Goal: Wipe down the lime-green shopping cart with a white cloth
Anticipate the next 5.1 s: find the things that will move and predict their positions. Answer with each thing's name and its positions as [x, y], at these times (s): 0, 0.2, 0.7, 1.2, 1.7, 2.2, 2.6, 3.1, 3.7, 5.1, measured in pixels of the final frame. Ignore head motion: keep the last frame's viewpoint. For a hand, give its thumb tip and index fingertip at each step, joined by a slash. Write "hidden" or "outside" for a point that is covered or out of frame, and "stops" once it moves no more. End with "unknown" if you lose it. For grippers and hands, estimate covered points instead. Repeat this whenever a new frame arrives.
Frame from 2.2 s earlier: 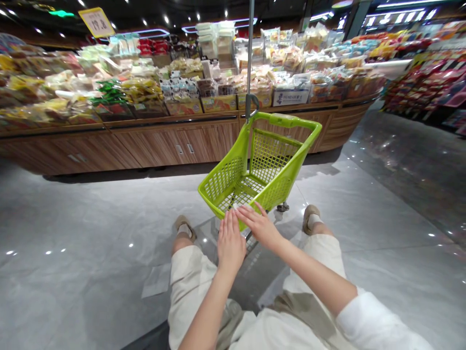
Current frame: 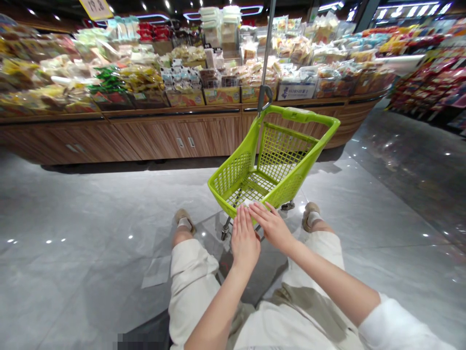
small white cloth: [249, 203] [276, 180] [281, 181] [271, 184] [267, 189] [261, 194] [250, 203] [250, 203] [268, 190] [250, 204]
right hand: [267, 222]/[247, 209] [288, 197]/[271, 181] [291, 195]/[275, 180] [286, 198]/[267, 184] [283, 204]/[264, 190] [277, 210]/[258, 196] [265, 222]/[247, 208] [267, 221]/[249, 208] [283, 205]/[264, 191] [268, 220]/[249, 208]

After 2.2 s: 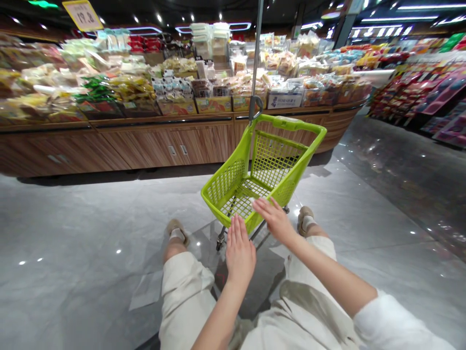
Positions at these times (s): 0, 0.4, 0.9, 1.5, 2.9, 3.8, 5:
small white cloth: [254, 202] [243, 211] [243, 211] [261, 198] [243, 212] [245, 213] [265, 192]
right hand: [271, 217]/[252, 204] [259, 230]/[241, 217] [261, 229]/[242, 217] [277, 212]/[257, 199] [262, 229]/[243, 217] [262, 226]/[244, 214] [280, 207]/[261, 194]

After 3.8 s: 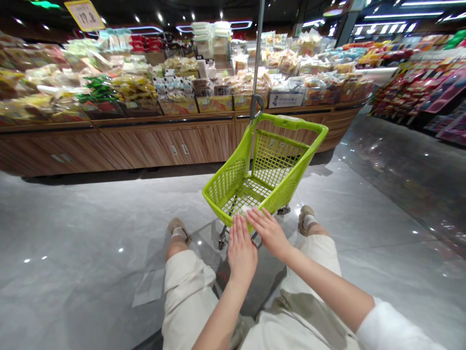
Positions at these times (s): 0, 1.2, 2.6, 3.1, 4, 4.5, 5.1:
small white cloth: [247, 211] [267, 190] [261, 196] [261, 196] [257, 203] [260, 196] [274, 186]
right hand: [264, 224]/[247, 212] [282, 206]/[263, 193] [276, 211]/[257, 199] [276, 210]/[258, 197] [274, 215]/[254, 205] [275, 211]/[257, 200] [284, 202]/[270, 185]

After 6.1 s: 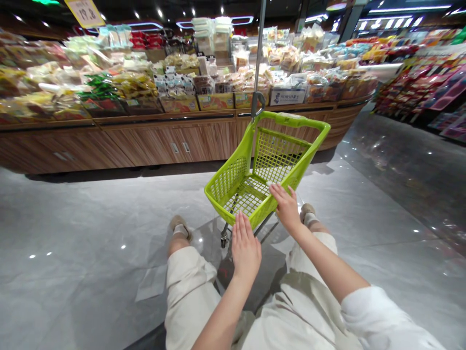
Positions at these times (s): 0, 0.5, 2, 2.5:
small white cloth: [272, 187] [269, 190] [263, 194] [258, 196]
right hand: [281, 204]/[267, 187] [278, 206]/[264, 189] [276, 211]/[260, 194] [272, 213]/[257, 197]

